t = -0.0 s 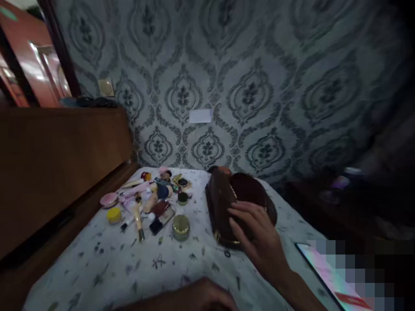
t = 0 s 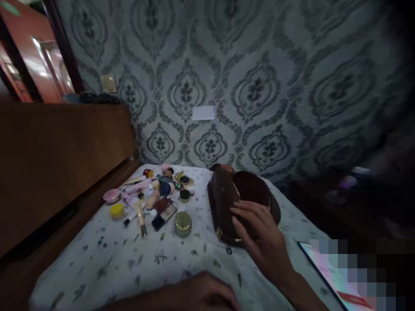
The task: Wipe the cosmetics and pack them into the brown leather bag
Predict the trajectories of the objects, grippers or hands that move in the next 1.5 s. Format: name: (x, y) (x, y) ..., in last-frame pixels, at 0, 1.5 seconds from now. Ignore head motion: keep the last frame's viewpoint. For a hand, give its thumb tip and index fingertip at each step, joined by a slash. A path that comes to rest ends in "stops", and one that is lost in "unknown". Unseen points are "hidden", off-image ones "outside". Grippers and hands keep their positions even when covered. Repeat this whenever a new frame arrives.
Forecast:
left hand: outside (142, 179)/(142, 177)
right hand: (234, 219)/(230, 212) (179, 226)/(184, 209)

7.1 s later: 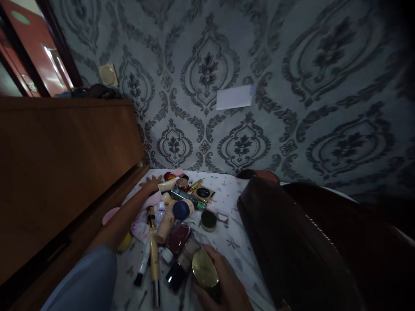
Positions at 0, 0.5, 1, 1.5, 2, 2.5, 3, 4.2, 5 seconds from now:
red jar with copper lid: (182, 184) (182, 184) (182, 184) (187, 179) (188, 179) (189, 175) stops
cream cosmetic tube: (167, 185) (174, 179) (181, 174) (177, 175) (173, 176) stops
green cosmetic tube: (190, 200) (190, 200) (190, 200) (190, 200) (190, 200) (201, 190) (210, 188) (201, 188) (201, 188)
black and gold compact: (203, 194) (203, 194) (203, 194) (203, 194) (203, 194) (211, 183) (212, 180) stops
pink cosmetic tube: hidden hidden hidden hidden hidden hidden (149, 200) (149, 200) (172, 187)
right hand: (204, 283)/(203, 248) (210, 297)/(205, 251) (214, 302)/(205, 253) (212, 304)/(204, 253) (211, 301)/(205, 253) (212, 305)/(204, 254) (213, 305)/(204, 254) (209, 296)/(205, 254) (208, 294)/(205, 254)

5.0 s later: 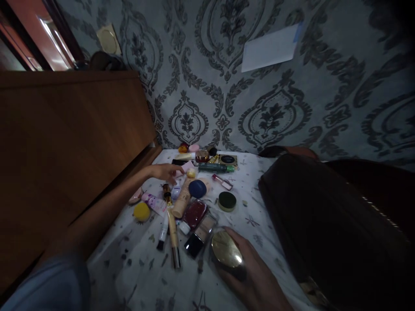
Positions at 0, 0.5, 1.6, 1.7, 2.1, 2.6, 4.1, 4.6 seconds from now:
gold-lidded cream jar: (227, 251) (227, 251) (226, 252) (226, 252) (227, 243) (255, 253) (227, 240) (227, 240)
white wipe: hidden hidden hidden hidden hidden hidden (250, 222) outside
beige foundation tube: (182, 200) (179, 206) (195, 186) stops
slim white tube with black cap: (163, 233) (163, 233) (163, 233) (163, 233) (163, 233) (163, 233) (160, 228) (156, 225)
left hand: (176, 184)/(184, 174) (189, 202)/(189, 181) (187, 186)/(189, 179) (186, 191)/(187, 180) (187, 188)/(183, 178) (183, 187)/(185, 184) (165, 249)/(166, 242) (144, 242)/(149, 240)
right hand: (224, 264)/(222, 230) (224, 265)/(222, 231) (225, 268)/(221, 235) (226, 269)/(222, 235) (220, 259)/(221, 231) (245, 265)/(245, 239) (273, 228)/(261, 225) outside

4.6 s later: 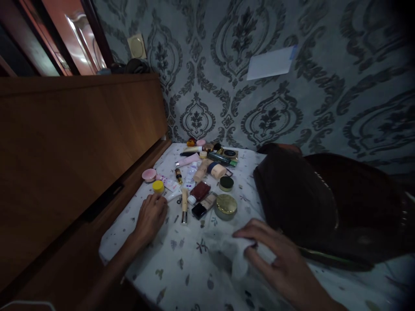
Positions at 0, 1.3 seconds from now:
white wipe: (232, 253) (216, 259)
left hand: (164, 205)/(168, 204) (185, 171)/(192, 168)
right hand: (246, 241)/(235, 241) (230, 268)/(216, 258)

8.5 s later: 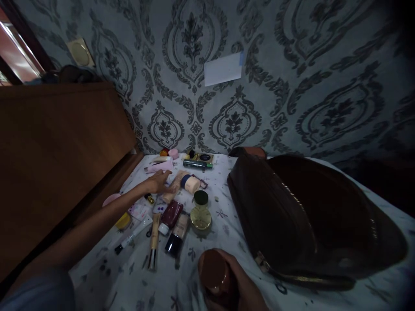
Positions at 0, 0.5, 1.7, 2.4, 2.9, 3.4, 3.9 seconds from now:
white wipe: (192, 281) (192, 281) (192, 281) (192, 281) (192, 281) (192, 281) (191, 297)
beige foundation tube: (172, 187) (184, 175) stops
slim beige tube with metallic cap: (154, 240) (154, 240) (154, 240) (154, 240) (154, 240) (157, 225) (158, 224)
left hand: (175, 192)/(173, 174) (176, 185)/(174, 178) (162, 212)/(167, 200) (148, 254)/(152, 233) (149, 274)/(151, 248) (159, 250)/(167, 234) outside/(174, 288)
right hand: (213, 292)/(209, 252) (210, 289)/(210, 252) (208, 295)/(207, 254) (209, 296)/(208, 253) (205, 295)/(208, 253) (204, 294)/(207, 253) (200, 296)/(209, 253)

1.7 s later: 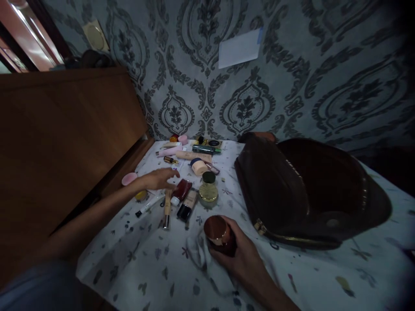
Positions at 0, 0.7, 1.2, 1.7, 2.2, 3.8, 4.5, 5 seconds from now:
red jar with copper lid: (219, 234) (217, 233) (218, 235) (218, 235) (219, 234) (218, 251) (216, 243) (215, 238)
white wipe: (202, 253) (202, 253) (202, 253) (202, 253) (199, 250) (197, 223) (214, 243) (211, 249)
slim beige tube with metallic cap: (167, 208) (167, 208) (167, 208) (171, 196) stops
left hand: (175, 187)/(179, 178) (164, 218)/(167, 203) (165, 232)/(167, 214) (173, 216)/(179, 205) (183, 254)/(187, 236) (199, 257)/(197, 261) (214, 244)/(218, 234) (222, 254)/(210, 217)
right hand: (214, 245)/(214, 219) (215, 247)/(215, 219) (211, 246)/(214, 219) (210, 245)/(214, 219) (207, 245)/(216, 218) (206, 272)/(207, 231) (214, 266)/(204, 234) (213, 255)/(213, 222)

